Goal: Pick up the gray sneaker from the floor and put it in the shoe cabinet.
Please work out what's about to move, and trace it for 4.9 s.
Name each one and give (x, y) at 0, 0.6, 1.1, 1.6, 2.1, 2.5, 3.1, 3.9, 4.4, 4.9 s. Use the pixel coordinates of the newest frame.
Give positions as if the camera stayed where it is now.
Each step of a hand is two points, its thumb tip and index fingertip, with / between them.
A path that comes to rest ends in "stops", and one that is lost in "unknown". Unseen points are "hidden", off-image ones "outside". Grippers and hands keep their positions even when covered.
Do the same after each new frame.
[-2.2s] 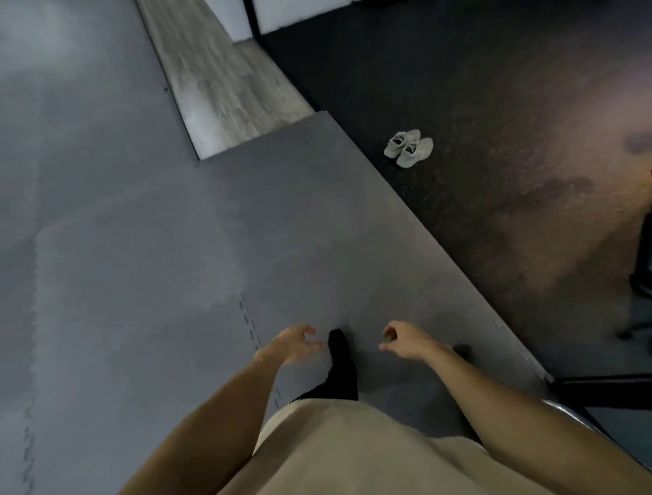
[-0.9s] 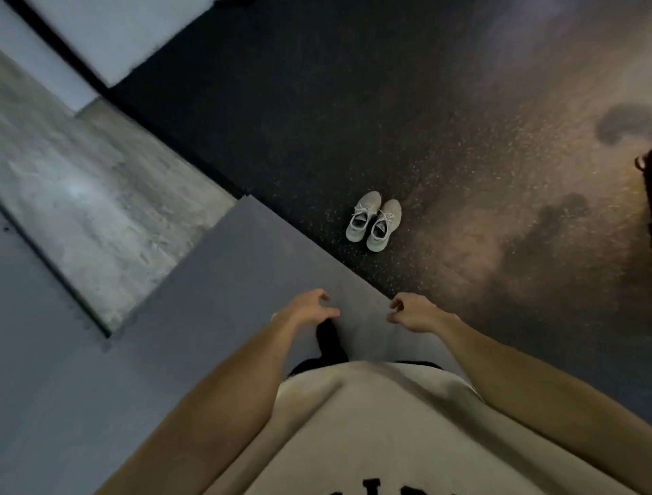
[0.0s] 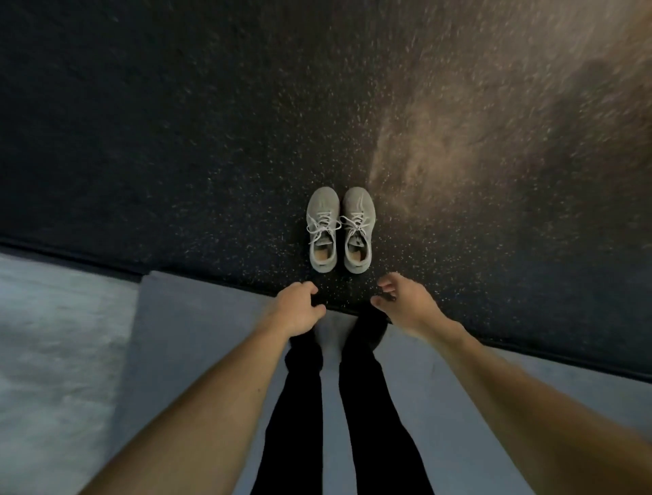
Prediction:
gray sneaker: (323, 230) (322, 225) (327, 220) (429, 178) outside outside hidden hidden hidden hidden
gray sneaker: (358, 230) (358, 226) (371, 230) (536, 230) outside outside hidden hidden hidden hidden
left hand: (325, 302)/(316, 285) (324, 264)/(326, 261) (327, 266)/(330, 266) (401, 301)/(407, 301) outside outside outside unknown
right hand: (369, 296)/(376, 283) (356, 267)/(354, 256) (363, 271)/(361, 270) (493, 361)/(488, 348) outside outside unknown

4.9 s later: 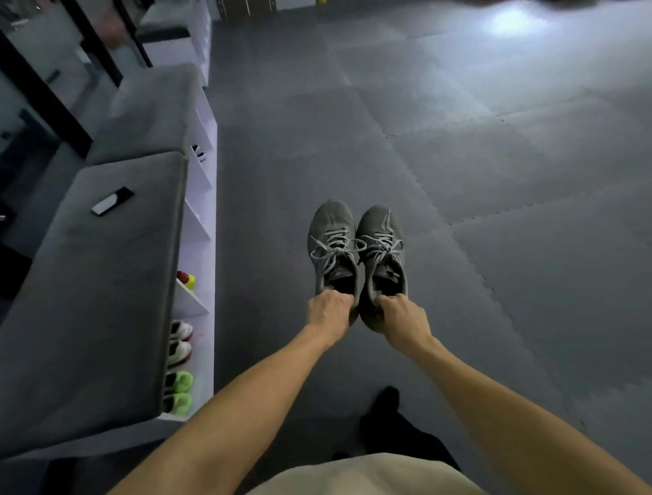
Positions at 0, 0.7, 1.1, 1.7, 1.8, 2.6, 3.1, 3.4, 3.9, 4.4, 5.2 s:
gray sneaker: (334, 255) (358, 122) (364, 75) (347, 34) (334, 32) (240, 40) (222, 51) (224, 86) (224, 150) (203, 181) (179, 197)
gray sneaker: (382, 260) (390, 119) (390, 72) (367, 29) (352, 24) (248, 30) (225, 40) (226, 74) (224, 137) (205, 170) (183, 188)
left hand: (336, 306)/(344, 305) (366, 150)/(370, 151) (370, 99)/(372, 99) (356, 53)/(358, 54) (347, 51)/(349, 51) (263, 50)/(263, 52) (246, 61)/(247, 61) (246, 92)/(247, 92) (244, 150)/(243, 149) (220, 182)/(220, 183) (191, 198)/(190, 199)
right hand: (389, 317)/(379, 307) (401, 146)/(393, 145) (397, 94)/(392, 94) (375, 45)/(372, 46) (364, 41)/(362, 41) (269, 39)/(265, 43) (247, 48)/(244, 51) (247, 78)/(244, 81) (241, 137)/(240, 140) (220, 171)/(218, 174) (193, 190)/(190, 193)

